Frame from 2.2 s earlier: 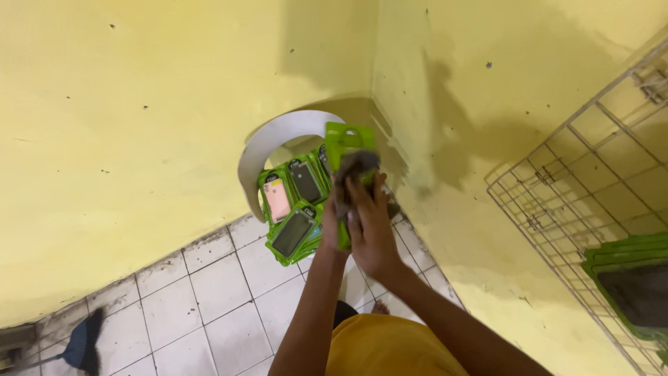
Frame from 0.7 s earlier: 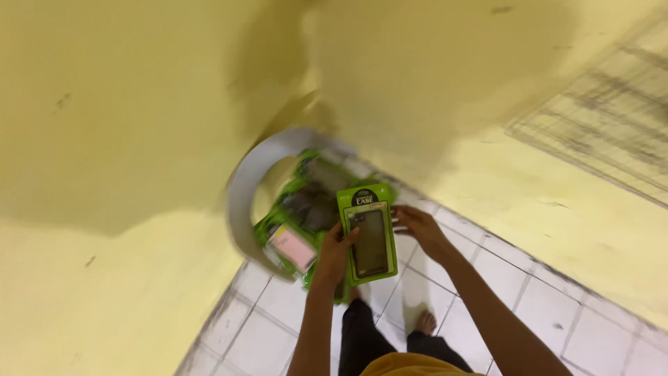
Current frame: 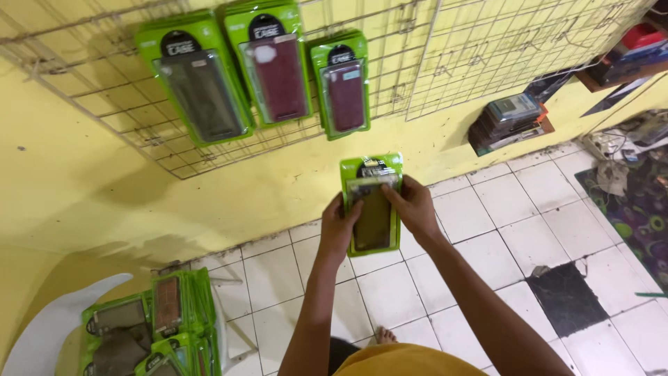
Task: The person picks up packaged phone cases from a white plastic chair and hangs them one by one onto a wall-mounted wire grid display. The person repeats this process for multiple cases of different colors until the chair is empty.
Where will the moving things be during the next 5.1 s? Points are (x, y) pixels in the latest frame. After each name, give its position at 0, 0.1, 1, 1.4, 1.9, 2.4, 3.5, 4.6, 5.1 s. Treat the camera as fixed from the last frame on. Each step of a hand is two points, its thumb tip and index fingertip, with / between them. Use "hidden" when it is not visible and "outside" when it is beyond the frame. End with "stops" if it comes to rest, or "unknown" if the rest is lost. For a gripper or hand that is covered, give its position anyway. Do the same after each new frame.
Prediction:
black phone case in green packaging: (373, 205) (369, 187) (360, 59) (340, 100) (340, 99) (343, 94) (341, 90) hidden hidden
dark brown wiping cloth: (118, 353) (118, 353) (118, 353) (118, 353) (118, 353) (118, 353) (118, 353) (99, 356) (103, 335)
left hand: (362, 202)/(361, 194) (360, 183)/(355, 173) (350, 86)/(332, 47) (332, 118)/(314, 90) (334, 122)/(316, 88) (334, 129)/(320, 99) (244, 274)/(247, 260) outside outside
right hand: (385, 191)/(385, 185) (386, 175)/(390, 154) (378, 58)/(383, 19) (351, 91)/(350, 62) (364, 106)/(357, 73) (366, 107)/(362, 75) (318, 230)/(316, 208) (128, 368)/(102, 355) (121, 340)/(110, 332)

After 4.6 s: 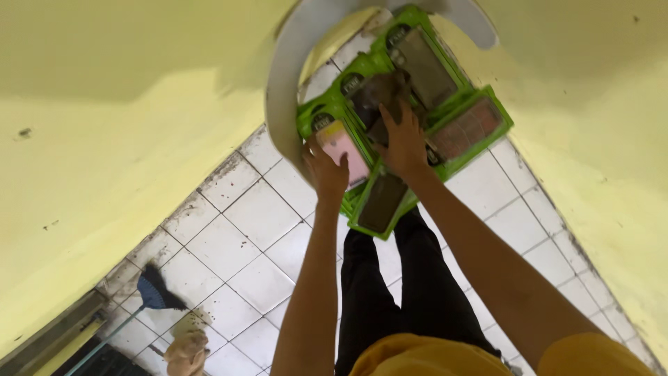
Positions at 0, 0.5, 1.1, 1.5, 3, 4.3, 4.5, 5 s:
pink phone case in green packaging: (339, 151) (326, 144) (468, 336) outside (550, 371) (483, 221) (620, 321) outside
dark brown wiping cloth: (378, 100) (416, 101) (553, 265) outside outside (435, 181) stops
left hand: (346, 156)/(310, 132) (339, 145)/(301, 125) (420, 218)/(455, 197) (537, 258)/(617, 251) (483, 317)/(538, 294) (466, 252)/(476, 188) (565, 344)/(624, 290) outside
right hand: (378, 147)/(382, 106) (416, 129)/(424, 108) (469, 279)/(500, 212) outside outside (534, 198)/(491, 184) (608, 306)/(581, 274) outside

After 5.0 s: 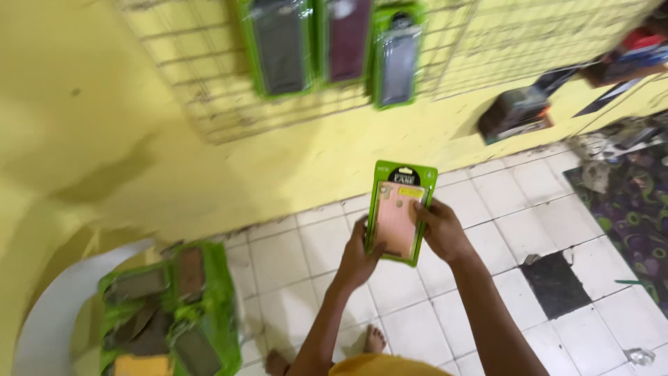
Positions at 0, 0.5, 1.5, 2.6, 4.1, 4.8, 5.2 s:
pink phone case in green packaging: (400, 214) (456, 138) outside outside hidden hidden hidden
smoky translucent phone case in green packaging: (195, 349) (195, 349) (195, 349) (195, 349) (195, 349) (176, 324) (181, 319)
dark brown wiping cloth: (143, 329) (143, 329) (143, 329) (143, 329) (143, 329) (107, 325) (143, 283)
left hand: (386, 240)/(371, 212) (433, 175)/(422, 153) outside outside outside (188, 333)/(153, 345) (192, 338)/(166, 342)
right hand: (421, 202)/(410, 200) (468, 136)/(464, 129) outside outside (194, 318)/(180, 314) (142, 299)/(130, 303) (194, 268)/(191, 258)

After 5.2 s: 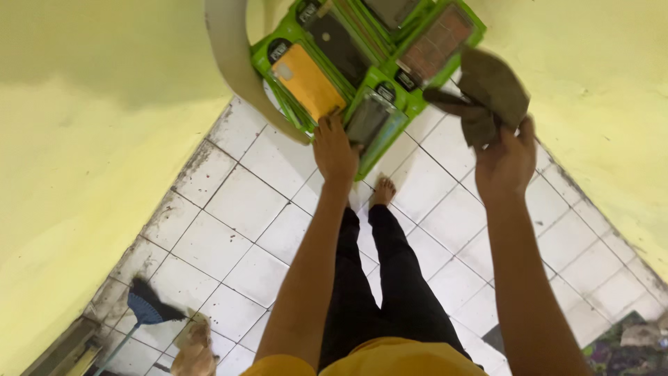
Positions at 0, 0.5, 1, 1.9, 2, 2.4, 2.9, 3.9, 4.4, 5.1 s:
smoky translucent phone case in green packaging: (373, 118) (414, 195) (390, 296) (421, 363) (438, 365) (326, 292) (332, 254) (397, 245) outside outside
dark brown wiping cloth: (488, 94) (488, 212) outside outside hidden outside (425, 296) (346, 135) stops
left hand: (360, 148)/(337, 119) (388, 201)/(410, 190) (332, 306)/(404, 245) outside/(415, 332) outside/(423, 332) (255, 291)/(309, 244) (314, 250)/(251, 220) (387, 230)/(366, 204) outside/(629, 360) outside
right hand: (502, 127)/(507, 102) (414, 209)/(483, 176) outside outside outside outside (402, 273)/(401, 260) (441, 212)/(420, 200) outside outside

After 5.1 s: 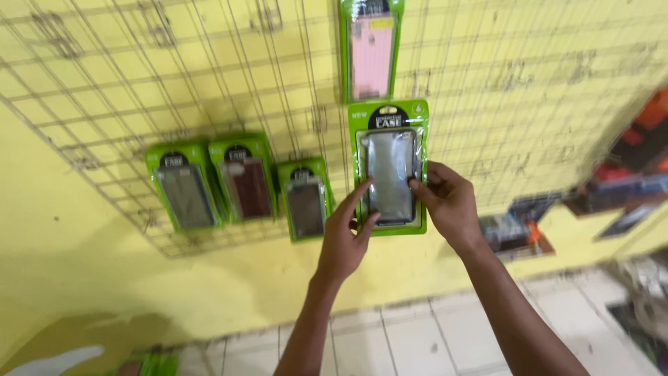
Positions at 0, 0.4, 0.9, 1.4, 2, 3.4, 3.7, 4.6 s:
smoky translucent phone case in green packaging: (389, 169) (371, 70) (377, 43) (389, 28) hidden hidden hidden hidden
left hand: (380, 216)/(371, 178) (364, 109)/(356, 64) (367, 92)/(361, 49) (352, 161)/(345, 139) (248, 347)/(246, 332) outside outside outside
right hand: (413, 183)/(415, 169) (393, 81)/(396, 64) (398, 63)/(401, 53) (420, 145)/(424, 128) (299, 295)/(296, 283) outside outside outside

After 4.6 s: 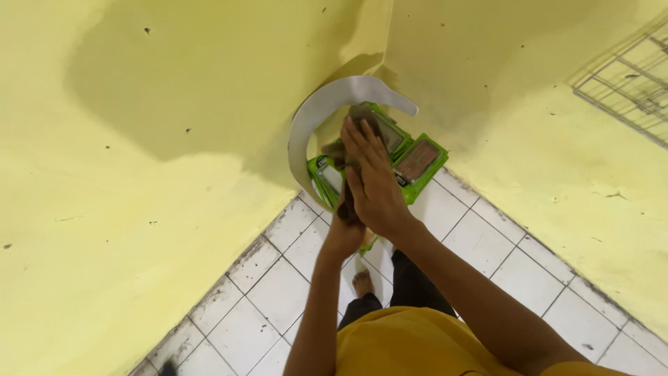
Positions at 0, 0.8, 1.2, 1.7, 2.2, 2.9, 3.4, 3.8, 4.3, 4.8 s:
orange phone case in green packaging: (363, 225) (368, 177) (379, 190) (393, 187) (371, 209) (303, 220) (397, 238) (586, 349) outside outside
dark brown wiping cloth: (355, 141) (390, 211) (436, 238) (403, 232) (381, 164) (370, 187) (359, 194) (359, 194) (359, 194) hidden
left hand: (370, 208)/(360, 175) (330, 190)/(356, 173) (369, 173)/(350, 157) (367, 189)/(393, 178) (351, 179)/(380, 166) (279, 208)/(297, 197) (390, 225)/(397, 212) (574, 346)/(569, 297) outside outside
right hand: (352, 168)/(349, 131) (374, 249)/(359, 218) (462, 218)/(444, 193) (392, 250)/(382, 219) (363, 198)/(351, 163) (366, 198)/(368, 180) (425, 238)/(415, 230) (620, 374)/(590, 351) outside outside

